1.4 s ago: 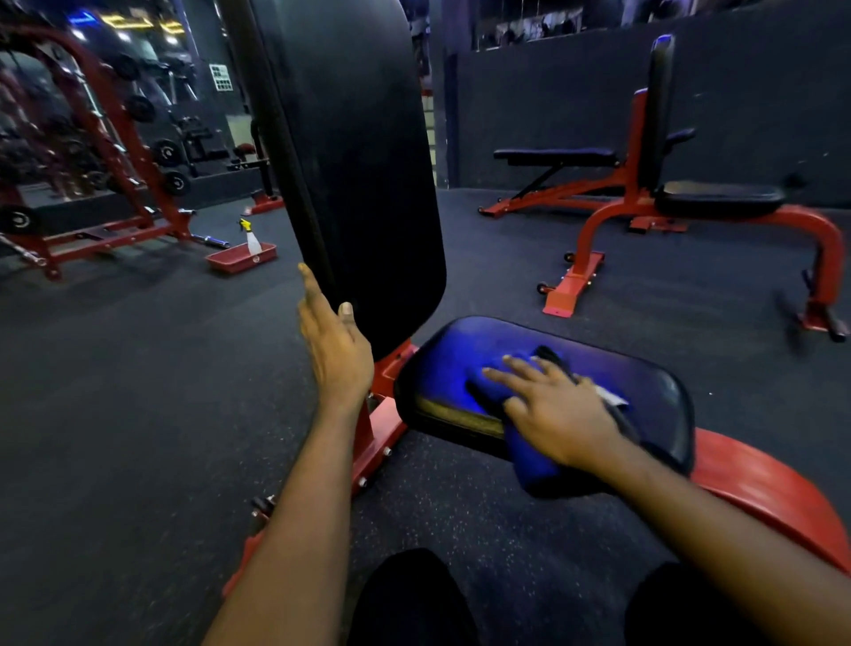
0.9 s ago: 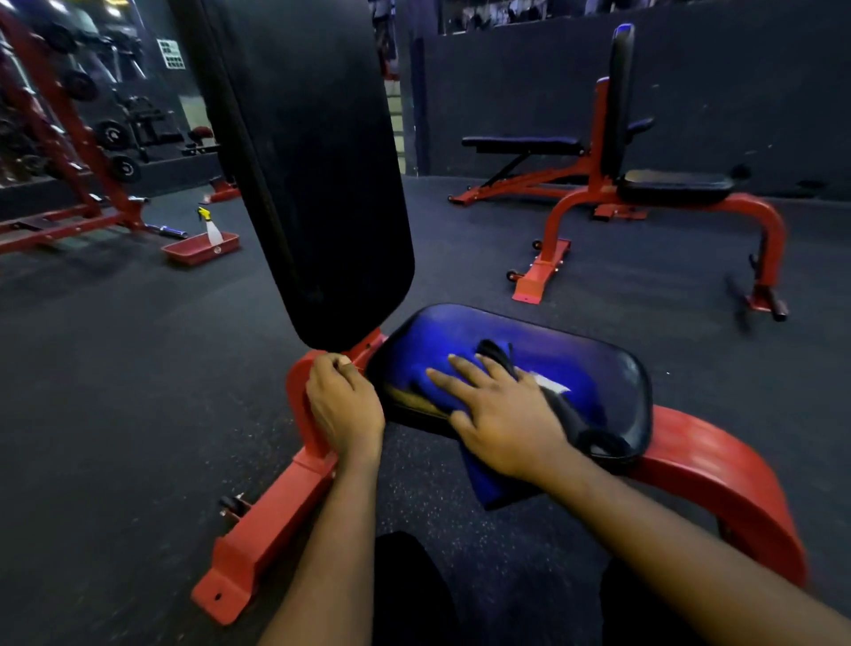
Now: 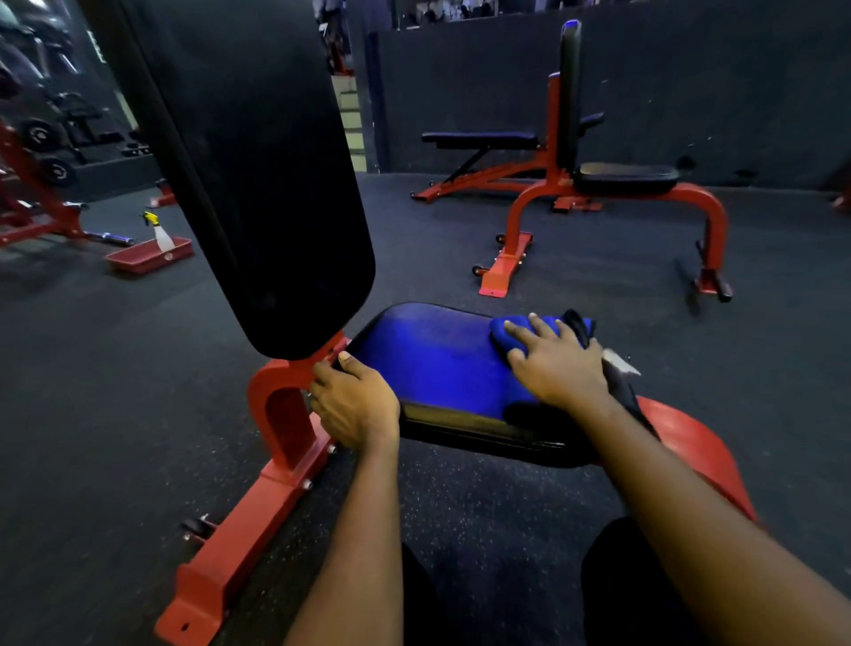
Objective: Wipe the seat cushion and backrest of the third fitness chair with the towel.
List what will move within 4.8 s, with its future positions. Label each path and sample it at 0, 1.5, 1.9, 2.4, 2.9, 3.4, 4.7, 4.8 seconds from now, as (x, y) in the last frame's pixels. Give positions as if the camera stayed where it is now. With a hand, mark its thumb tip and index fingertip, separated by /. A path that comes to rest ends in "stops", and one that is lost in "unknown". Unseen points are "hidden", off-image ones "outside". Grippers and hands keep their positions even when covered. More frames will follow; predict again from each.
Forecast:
blue and black towel: (565, 373) (574, 405) (577, 399) (591, 383) (588, 371) (560, 343) (416, 323) (411, 331)
right hand: (517, 351)/(511, 322) (549, 372)/(559, 337) (586, 361)/(597, 335) (584, 359)/(588, 332) (570, 332)/(560, 327) (539, 318)/(513, 318) (395, 300)/(387, 304) (382, 308)/(375, 314)

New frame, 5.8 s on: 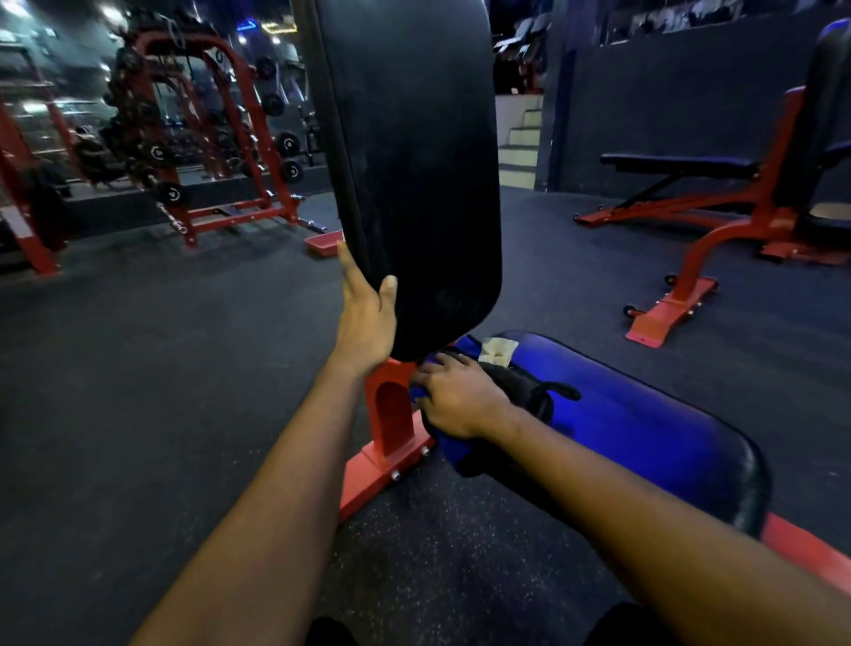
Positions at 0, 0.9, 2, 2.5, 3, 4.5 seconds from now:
blue and black towel: (481, 406) (496, 442) (573, 501) (701, 512) (692, 464) (445, 312)
left hand: (394, 271)/(343, 241) (386, 277)/(335, 251) (386, 279)/(336, 255) (385, 282)/(341, 267) (386, 281)/(345, 265) (325, 212)/(336, 207)
right hand: (414, 393)/(409, 381) (454, 478)/(425, 440) (500, 489)/(507, 443) (647, 427)/(643, 424) (633, 405)/(636, 391) (475, 247)/(468, 229)

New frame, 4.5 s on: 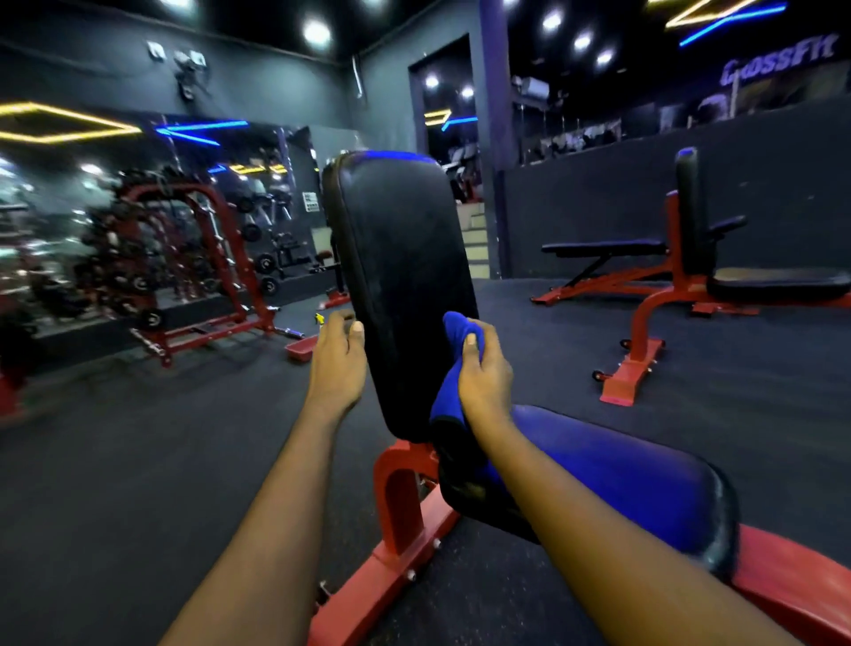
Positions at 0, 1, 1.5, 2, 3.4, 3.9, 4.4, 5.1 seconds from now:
blue and black towel: (456, 386) (445, 297) (455, 314) (467, 351) (445, 244) (377, 230) (383, 186) (442, 376)
left hand: (355, 322)/(359, 317) (362, 288)/(346, 254) (362, 283)/(350, 250) (364, 287)/(344, 255) (334, 187)/(330, 157) (327, 197)/(331, 159) (327, 195)/(327, 156) (338, 193)/(316, 155)
right hand: (472, 334)/(463, 322) (452, 261)/(453, 243) (459, 286)/(468, 266) (476, 327)/(485, 313) (455, 226)/(456, 211) (369, 214)/(363, 181) (381, 154)/(375, 133) (444, 327)/(435, 322)

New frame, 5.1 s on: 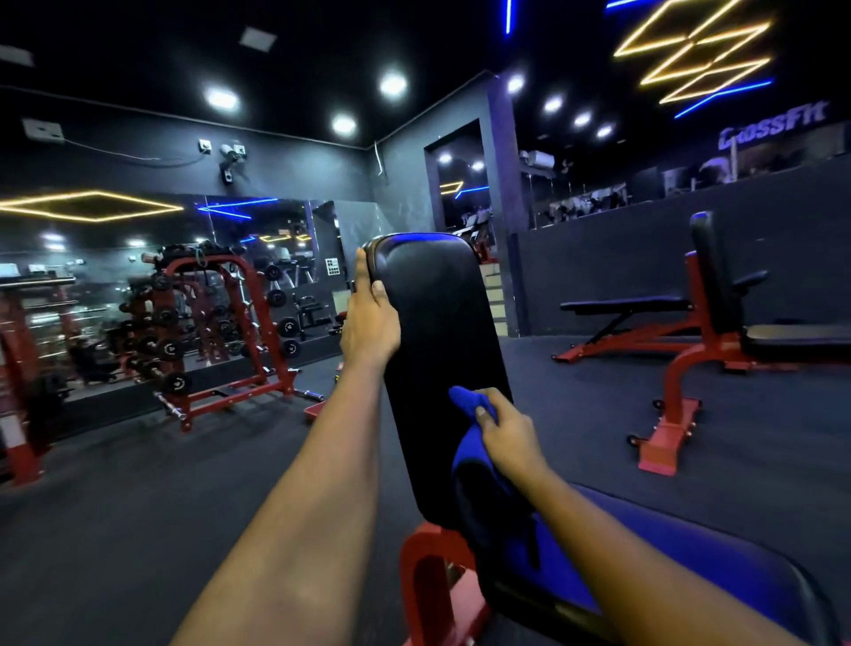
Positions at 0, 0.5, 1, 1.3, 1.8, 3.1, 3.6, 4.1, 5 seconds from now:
blue and black towel: (481, 466) (530, 425) (572, 226) outside outside outside outside outside outside
left hand: (377, 282)/(356, 249) (413, 339)/(418, 333) (466, 177)/(479, 189) outside outside outside outside outside (808, 306)/(794, 311)
right hand: (481, 412)/(472, 406) (532, 372)/(525, 368) (569, 184)/(561, 178) outside outside outside outside outside outside

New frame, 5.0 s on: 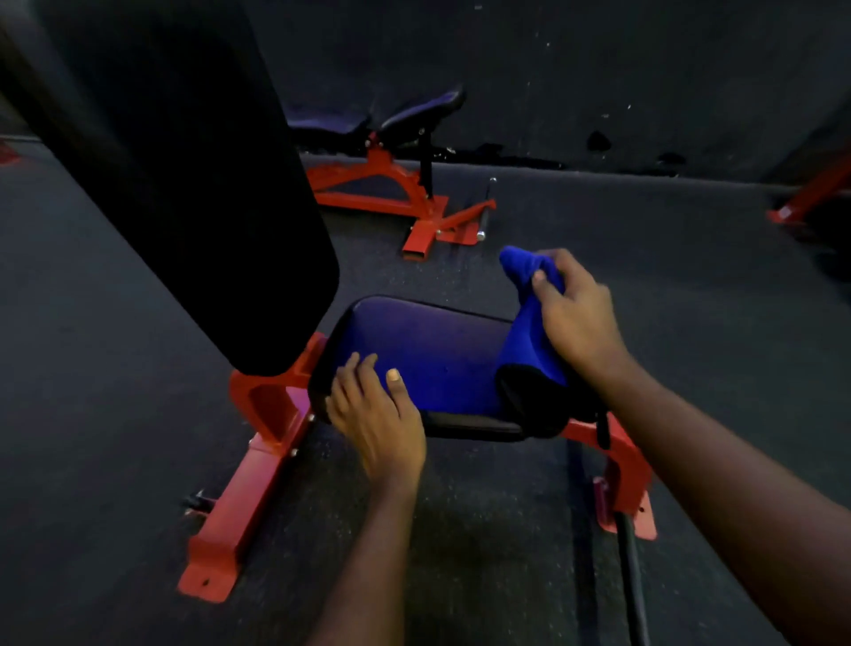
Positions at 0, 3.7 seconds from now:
blue and black towel: (539, 346) (501, 361)
left hand: (390, 372)/(376, 358) (382, 378)/(344, 383)
right hand: (537, 275)/(526, 268) (485, 341)/(479, 316)

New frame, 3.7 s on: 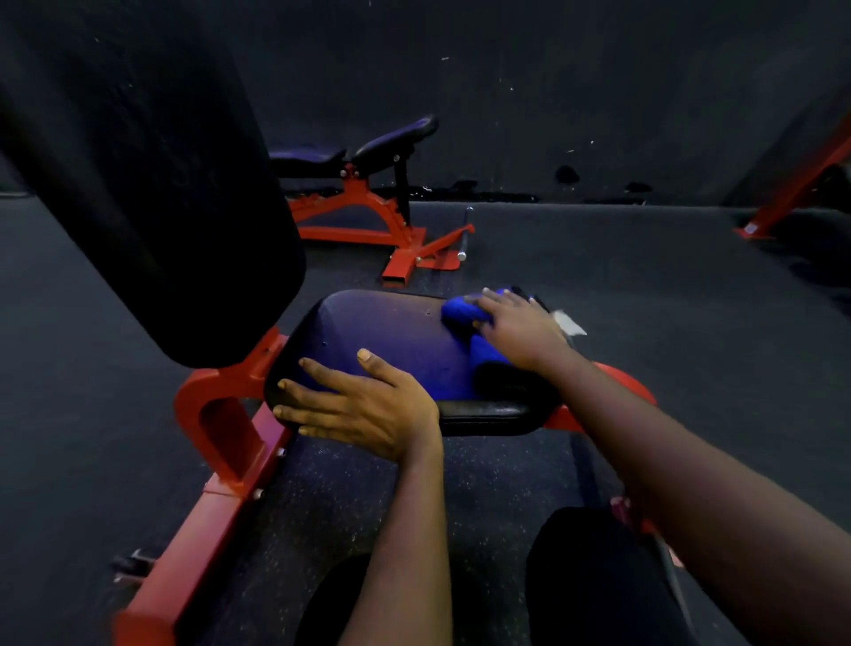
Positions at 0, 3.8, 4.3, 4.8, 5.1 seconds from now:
blue and black towel: (499, 346) (367, 313) (366, 327) (361, 347) (335, 368)
right hand: (478, 322)/(469, 297) (340, 295)/(332, 282) (336, 323)/(316, 303) (338, 329)/(327, 315) (312, 360)/(297, 347)

